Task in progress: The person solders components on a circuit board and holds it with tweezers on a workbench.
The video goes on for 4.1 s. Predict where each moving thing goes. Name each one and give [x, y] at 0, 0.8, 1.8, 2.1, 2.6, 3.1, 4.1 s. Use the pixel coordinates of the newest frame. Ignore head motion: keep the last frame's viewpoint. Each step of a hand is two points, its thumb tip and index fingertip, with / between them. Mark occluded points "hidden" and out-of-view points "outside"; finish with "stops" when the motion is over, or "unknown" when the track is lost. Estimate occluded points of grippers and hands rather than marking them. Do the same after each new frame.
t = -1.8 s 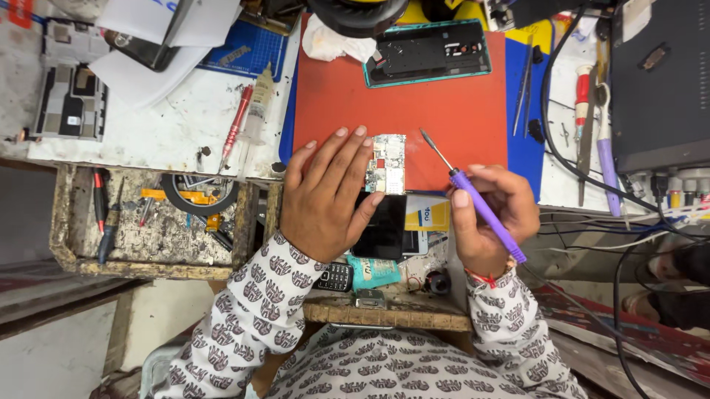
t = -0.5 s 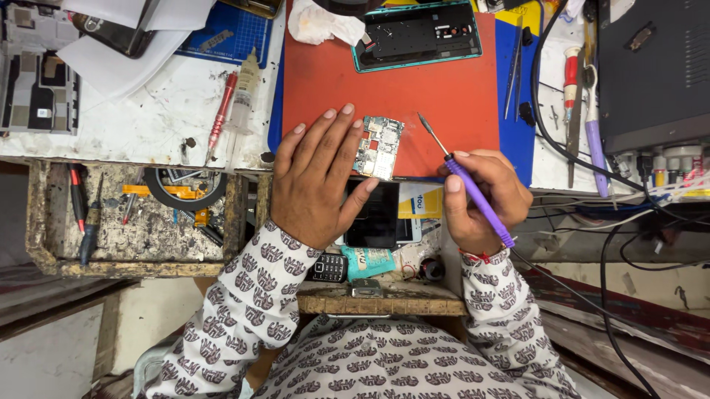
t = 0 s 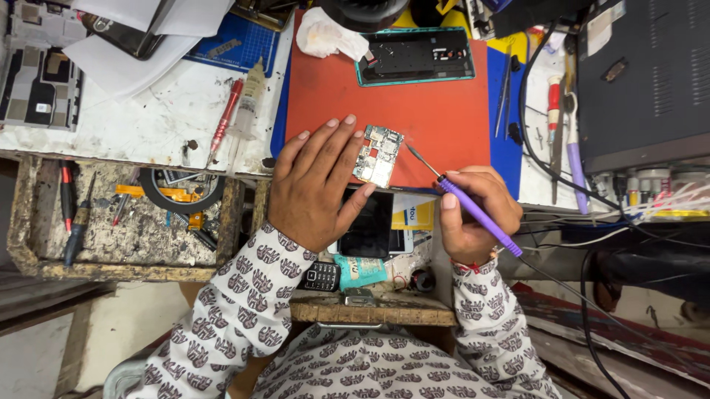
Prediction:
purple soldering iron: [464, 201] [500, 184] [466, 216] [467, 215] [465, 213] stops
left hand: [370, 184]/[358, 133] [397, 185]/[368, 126] [371, 178]/[377, 125] [375, 176]/[379, 132] stops
right hand: [448, 189]/[455, 175] [488, 173]/[491, 152] [442, 197]/[450, 194] [441, 196]/[451, 192] [439, 195]/[448, 192] stops

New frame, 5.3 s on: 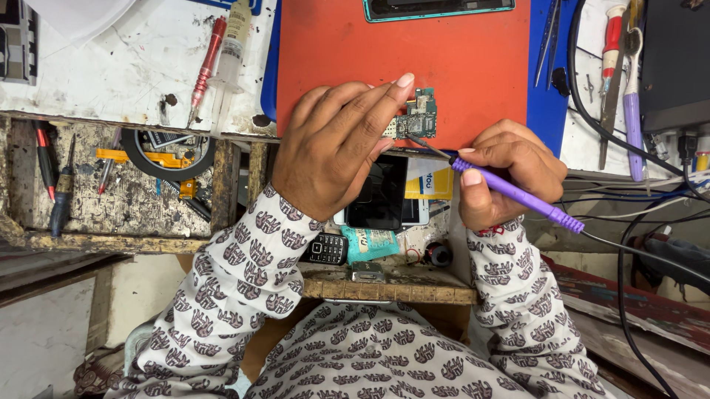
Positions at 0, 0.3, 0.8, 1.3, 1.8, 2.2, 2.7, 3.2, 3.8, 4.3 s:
purple soldering iron: [495, 183] [495, 182] [494, 183] [496, 183] [500, 188] [551, 162] [600, 173] [622, 166] [626, 169] [595, 159]
metal tweezers: [548, 39] [548, 39] [548, 39] [548, 39] [548, 39] [548, 39] hidden hidden hidden [340, 143]
left hand: [387, 140]/[404, 78] [389, 140]/[404, 79] [389, 143]/[405, 80] [389, 142]/[406, 79] [392, 143]/[407, 79] [406, 136]/[409, 62] [548, 57]/[559, 49] [562, 45]/[567, 28] [468, 193]/[488, 110] [353, 153]/[344, 112]
right hand: [465, 160]/[474, 155] [466, 161]/[475, 156] [466, 163]/[474, 158] [467, 160]/[476, 155] [475, 164]/[481, 159] [541, 162]/[562, 130] [588, 173]/[615, 147] [595, 173]/[627, 146] [603, 175]/[628, 144] [586, 160]/[595, 134]

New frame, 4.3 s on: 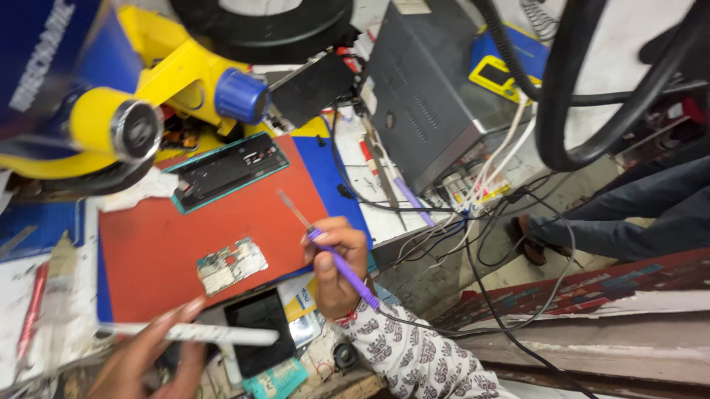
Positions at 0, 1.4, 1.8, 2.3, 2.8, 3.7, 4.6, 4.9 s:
purple soldering iron: [331, 253] [300, 262] [328, 247] [319, 259] [317, 273] [302, 209] [308, 231] [309, 231]
metal tweezers: [183, 331] [166, 260] [189, 214] [154, 226] [167, 241] [189, 310] [196, 302] [197, 301]
left hand: [193, 335]/[162, 314] [199, 275]/[200, 261] [213, 231]/[221, 216] [198, 234]/[203, 218] [205, 247]/[214, 228] [209, 290]/[193, 285] [214, 285]/[205, 277] [215, 285]/[210, 277]
right hand: [322, 258]/[324, 239] [280, 252]/[288, 241] [308, 238]/[317, 220] [298, 258]/[314, 241] [286, 261]/[297, 246] [297, 216]/[287, 213] [295, 240]/[287, 237] [292, 242]/[285, 238]

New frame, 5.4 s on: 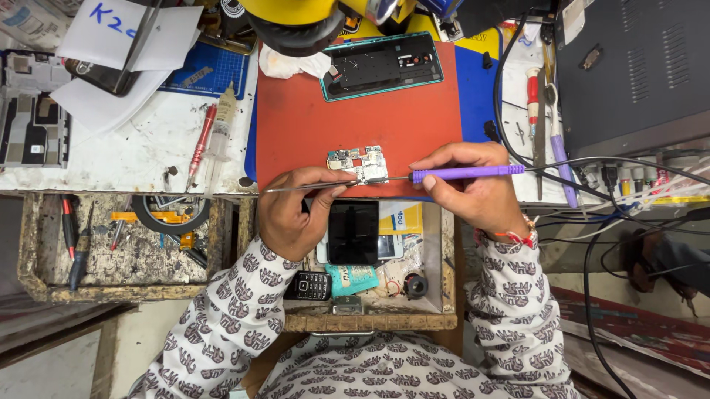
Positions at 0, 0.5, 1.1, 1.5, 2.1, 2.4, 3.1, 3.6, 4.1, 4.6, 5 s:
purple soldering iron: [448, 174] [445, 175] [442, 177] [465, 175] [462, 171] [441, 177] [449, 173] [467, 169] [455, 170] stops
metal tweezers: [312, 186] [310, 183] [305, 188] [307, 180] [318, 183] [309, 200] [319, 187] [298, 184] [300, 188] [318, 188] [318, 187]
left hand: [340, 183]/[338, 173] [341, 182]/[337, 173] [334, 185]/[335, 179] [355, 177]/[347, 163] [359, 183]/[355, 169] [336, 194]/[332, 185] [344, 187]/[341, 175] [343, 182]/[337, 167] [341, 185]/[338, 172] stops
right hand: [426, 177]/[419, 168] [420, 180]/[416, 169] [418, 184]/[411, 174] [442, 182]/[436, 169] [439, 181]/[434, 168] [418, 180]/[411, 170] [425, 176]/[420, 168] [443, 174]/[437, 162] [435, 177]/[427, 166] [432, 174]/[426, 166] [429, 175]/[421, 165]

